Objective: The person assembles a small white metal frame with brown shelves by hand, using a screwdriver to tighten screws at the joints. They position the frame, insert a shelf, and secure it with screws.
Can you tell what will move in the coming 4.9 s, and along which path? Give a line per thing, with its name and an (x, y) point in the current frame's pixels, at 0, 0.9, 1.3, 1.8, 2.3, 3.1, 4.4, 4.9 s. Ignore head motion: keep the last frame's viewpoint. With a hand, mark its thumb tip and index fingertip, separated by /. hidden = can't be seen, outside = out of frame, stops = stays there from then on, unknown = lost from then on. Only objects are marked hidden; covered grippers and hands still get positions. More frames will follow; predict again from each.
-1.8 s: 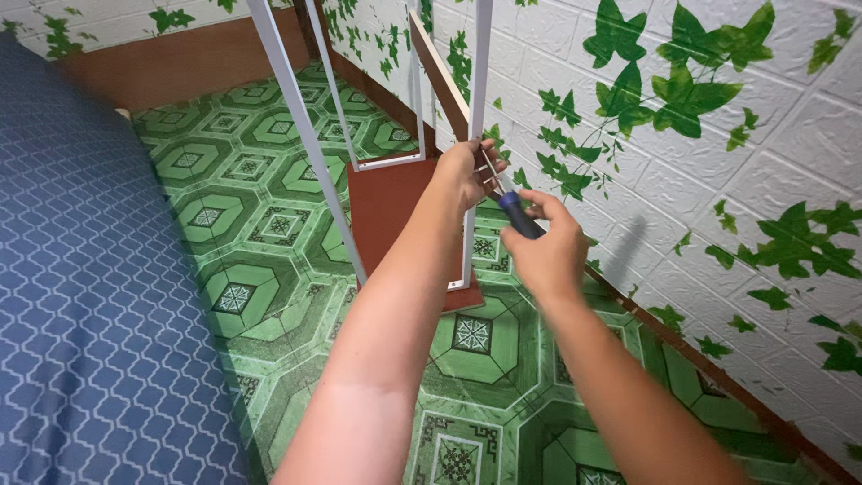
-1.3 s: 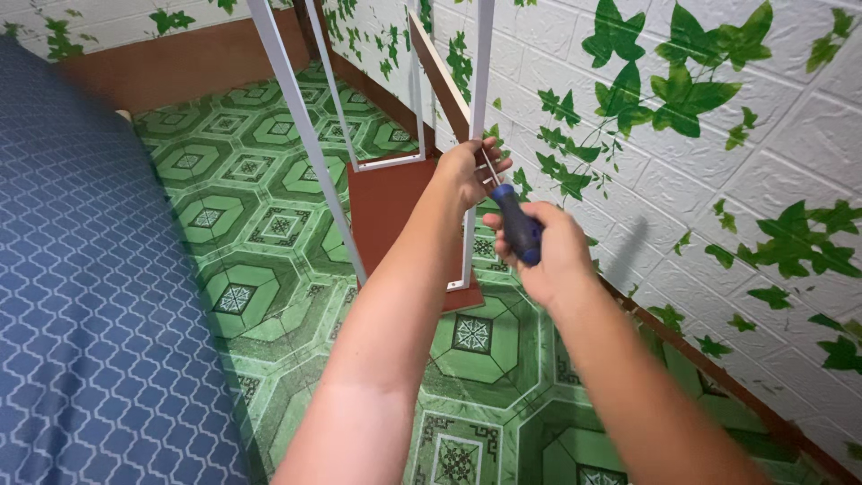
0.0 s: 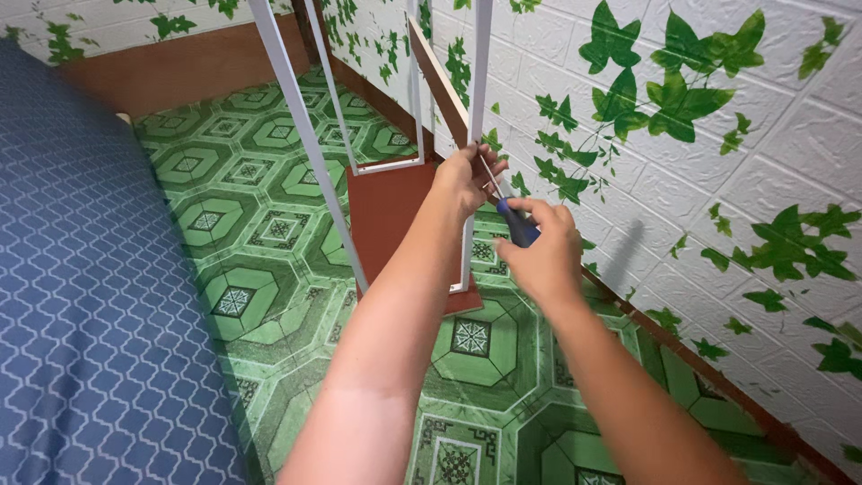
blue and black screwdriver: (509, 212) (510, 208) (512, 217) (528, 233) (532, 252) (579, 236) (549, 296) (540, 266)
left hand: (473, 146)/(485, 149) (472, 145)/(482, 150) (478, 152)/(491, 153) (493, 155)/(505, 161) (481, 170)/(492, 172) (549, 233)/(555, 237) (528, 296)/(526, 287) (516, 269)/(512, 254)
right hand: (495, 240)/(512, 200) (495, 235)/(529, 199) (512, 231)/(521, 212) (516, 264)/(542, 226) (526, 278)/(540, 250) (546, 248)/(564, 246) (534, 312)/(551, 309) (524, 283)/(540, 279)

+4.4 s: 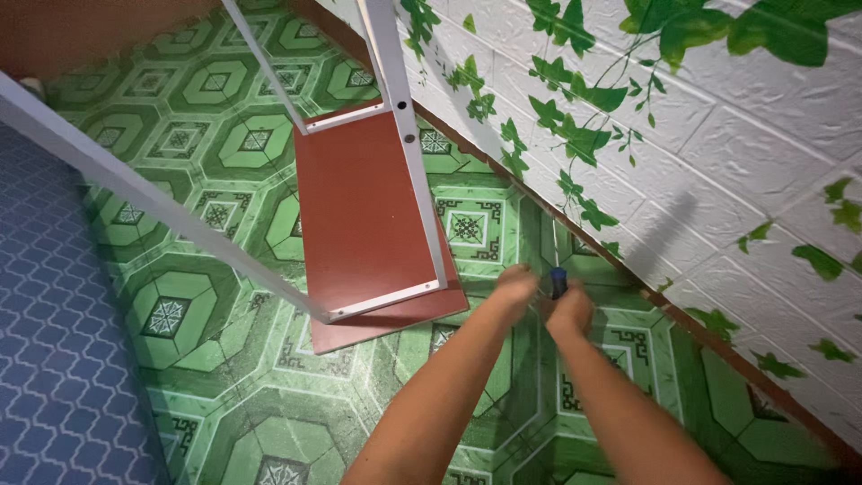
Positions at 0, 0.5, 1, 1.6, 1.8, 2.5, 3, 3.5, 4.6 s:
blue and black screwdriver: (558, 278) (545, 255) (503, 250) (492, 251) (493, 253) (481, 255) (483, 234) (476, 245) (473, 252)
small dark screw: hidden hidden (448, 159) (438, 159) (434, 159) (435, 168) (431, 163) (435, 158) hidden
left hand: (531, 278)/(529, 264) (514, 256)/(509, 233) (451, 214)/(439, 181) (423, 104)/(416, 53) (425, 111)/(436, 81) (402, 71)/(437, 68) (428, 103)/(429, 87) (417, 104)/(428, 80) (440, 144)/(423, 74)
right hand: (540, 299)/(561, 293) (525, 279)/(545, 271) (502, 286)/(511, 261) (493, 284)/(498, 264) (491, 287)/(500, 262) (481, 275)/(479, 275) (513, 235)/(474, 232) (468, 265)/(462, 262) (492, 264)/(457, 256)

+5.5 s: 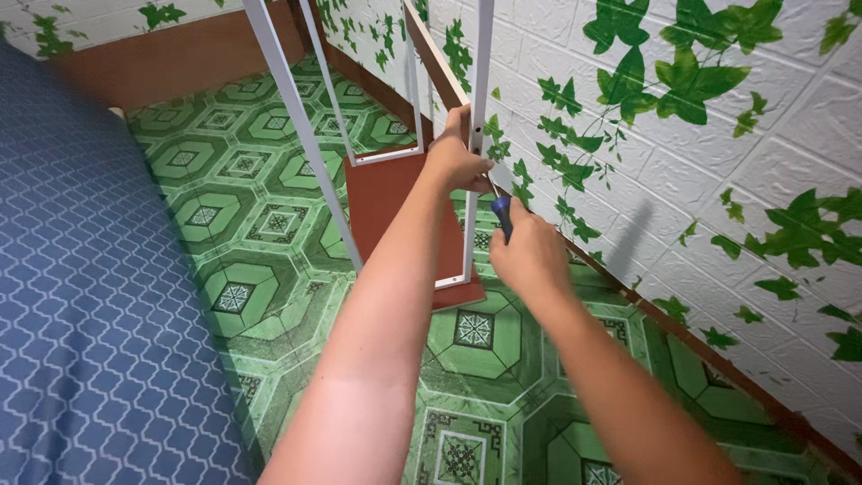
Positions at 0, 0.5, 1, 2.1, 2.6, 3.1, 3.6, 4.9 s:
left hand: (491, 164)/(471, 106) (488, 167)/(469, 107) (487, 167)/(470, 105) (483, 169)/(467, 103) (482, 166)/(438, 119) (478, 162)/(453, 153) (469, 150)/(474, 151) (475, 155)/(467, 148)
right hand: (497, 231)/(515, 200) (512, 219)/(494, 220) (494, 240)/(505, 236) (496, 247)/(506, 228) (505, 211)/(494, 218) (495, 230)/(495, 215) (516, 242)/(513, 198) (517, 208)/(497, 212)

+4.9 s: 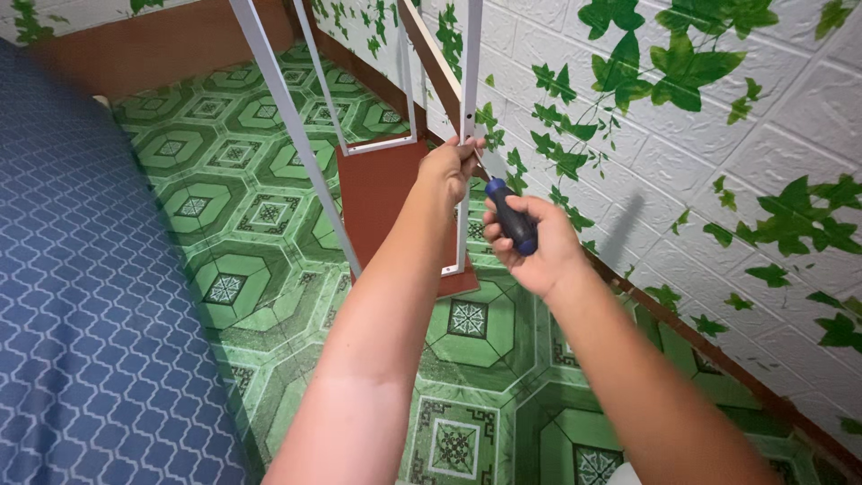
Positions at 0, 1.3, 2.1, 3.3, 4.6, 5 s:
right hand: (513, 198)/(492, 202) (501, 218)/(510, 198) (525, 201)/(504, 210) (490, 224)/(501, 185) (487, 237)/(502, 182) (497, 217)/(489, 203)

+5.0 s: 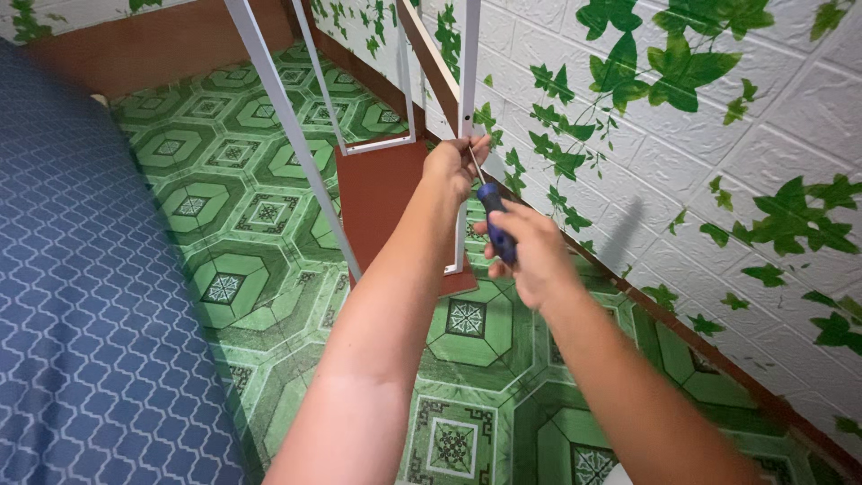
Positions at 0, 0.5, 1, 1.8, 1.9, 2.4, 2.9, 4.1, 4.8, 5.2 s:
right hand: (495, 216)/(487, 202) (493, 236)/(496, 190) (523, 203)/(496, 201) (527, 198)/(505, 201) (520, 201)/(494, 200) (503, 234)/(495, 193) (512, 201)/(493, 200) (504, 206)/(494, 192) (483, 217)/(501, 193) (491, 226)/(501, 199)

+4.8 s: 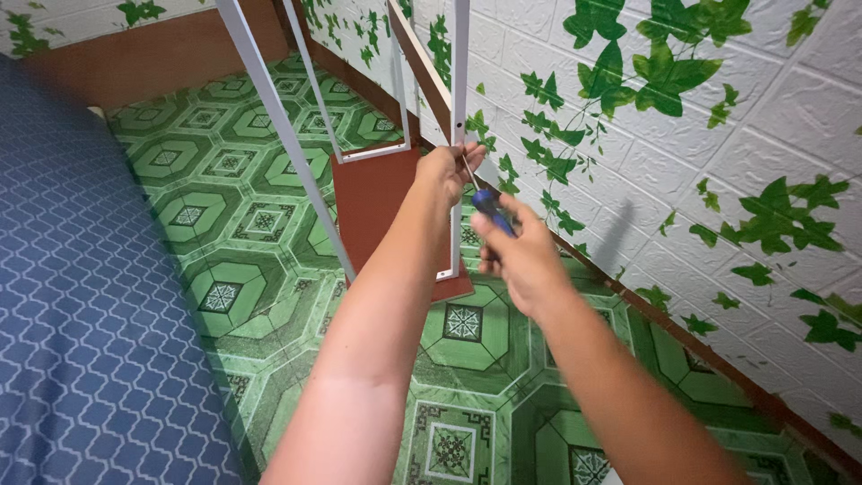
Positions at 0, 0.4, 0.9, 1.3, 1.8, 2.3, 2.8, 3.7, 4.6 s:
right hand: (476, 221)/(494, 197) (485, 229)/(495, 203) (501, 206)/(514, 190) (506, 218)/(504, 206) (500, 210)/(511, 199) (497, 217)/(516, 201) (481, 225)/(511, 191) (490, 234)/(502, 188) (498, 220)/(505, 201)

